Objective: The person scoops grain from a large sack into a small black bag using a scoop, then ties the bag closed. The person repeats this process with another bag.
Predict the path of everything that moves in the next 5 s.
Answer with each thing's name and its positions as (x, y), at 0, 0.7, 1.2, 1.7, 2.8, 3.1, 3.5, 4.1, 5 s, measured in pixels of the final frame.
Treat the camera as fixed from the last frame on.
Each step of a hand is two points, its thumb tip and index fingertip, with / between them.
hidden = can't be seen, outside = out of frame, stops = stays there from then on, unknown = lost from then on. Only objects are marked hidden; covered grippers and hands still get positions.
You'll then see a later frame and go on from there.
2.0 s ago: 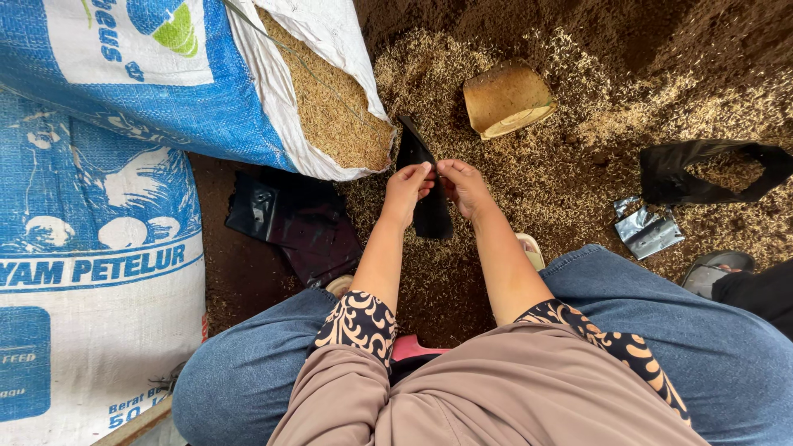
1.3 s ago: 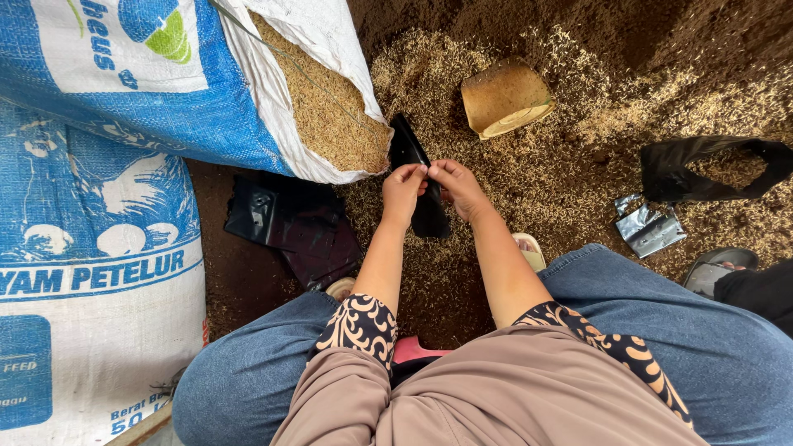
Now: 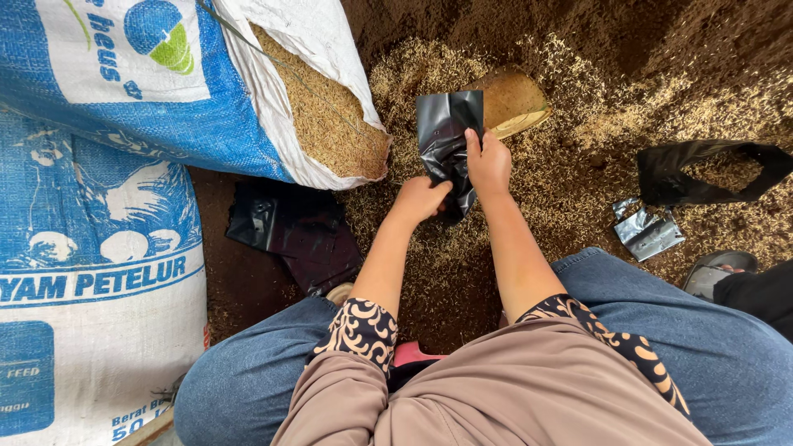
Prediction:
small black plastic bag: (449, 149) (453, 138) (437, 153) (420, 147) (430, 148) (428, 166) (437, 168) (436, 151) (456, 148)
left hand: (445, 180)/(433, 192) (425, 183)/(424, 173) (411, 150)/(413, 151) (430, 161)/(428, 157) (432, 165)/(431, 160) (403, 161)/(402, 165) (432, 165)/(424, 161) (434, 173)/(426, 178) (445, 164)/(435, 151)
right hand: (466, 131)/(475, 135) (459, 146)/(455, 140) (466, 158)/(451, 144) (438, 152)/(434, 158) (435, 163)/(436, 166) (452, 162)/(457, 161) (444, 150)/(451, 155) (458, 134)/(467, 141) (477, 143)/(475, 150)

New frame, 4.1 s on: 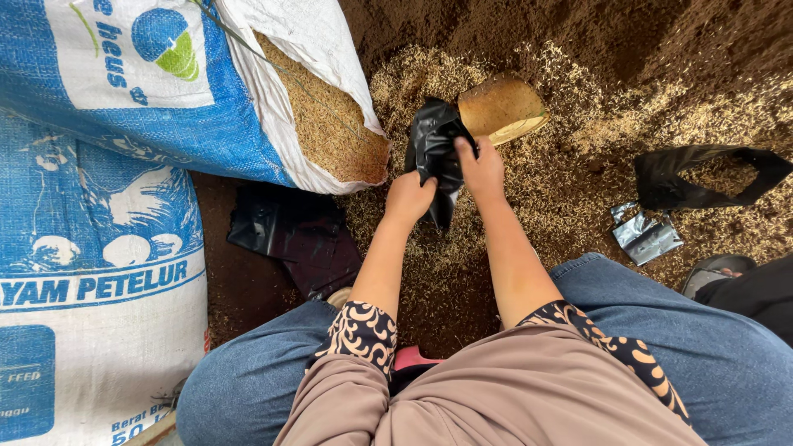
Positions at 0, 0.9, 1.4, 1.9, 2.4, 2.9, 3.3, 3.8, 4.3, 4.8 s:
small black plastic bag: (437, 156) (457, 153) (438, 155) (455, 162) (426, 167) (438, 177) (441, 183) (433, 173) (471, 173) (475, 161)
left hand: (436, 178)/(427, 183) (446, 169)/(436, 157) (394, 154)/(395, 153) (425, 177)/(419, 149) (392, 155)/(394, 158) (414, 177)/(406, 156) (403, 179)/(402, 166) (414, 168)/(418, 152) (447, 166)/(431, 143) (425, 162)/(425, 148)
right hand: (459, 139)/(468, 147) (478, 149)/(476, 155) (471, 166)/(471, 158) (495, 148)/(491, 140) (454, 169)/(461, 157) (448, 182)/(460, 145) (483, 170)/(480, 151) (422, 172)/(423, 172) (453, 160)/(440, 166) (491, 127)/(462, 122)

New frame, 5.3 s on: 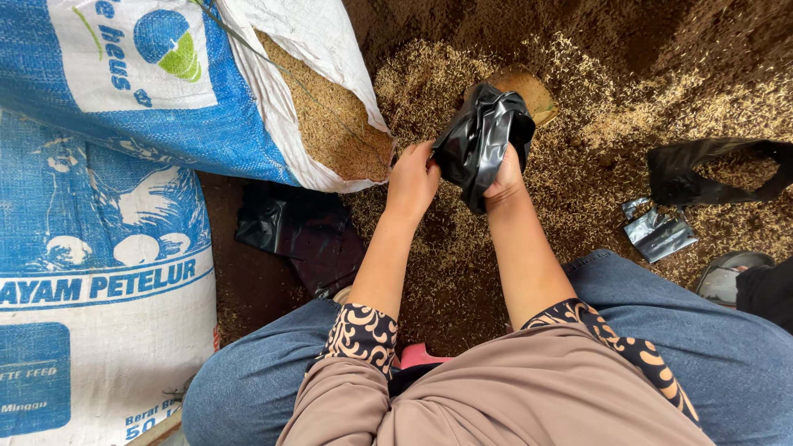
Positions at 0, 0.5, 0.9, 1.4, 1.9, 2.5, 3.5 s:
small black plastic bag: (483, 142) (477, 130) (438, 155) (457, 180) (439, 230) (413, 247) (413, 247)
yellowish plastic scoop: (518, 97) (518, 97) (518, 97) (518, 97) (505, 85) (502, 80) (402, 14)
left hand: (431, 165)/(433, 144) (409, 132)/(411, 127) (396, 153)/(390, 153) (439, 191)/(419, 175) (428, 208)/(427, 203) (396, 133)/(369, 136) (375, 147)/(366, 149)
right hand: (491, 127)/(474, 124) (446, 150)/(445, 138) (428, 167)/(434, 145) (428, 204)/(428, 205) (514, 108)/(521, 109) (530, 118)/(556, 92) (437, 151)/(402, 126)

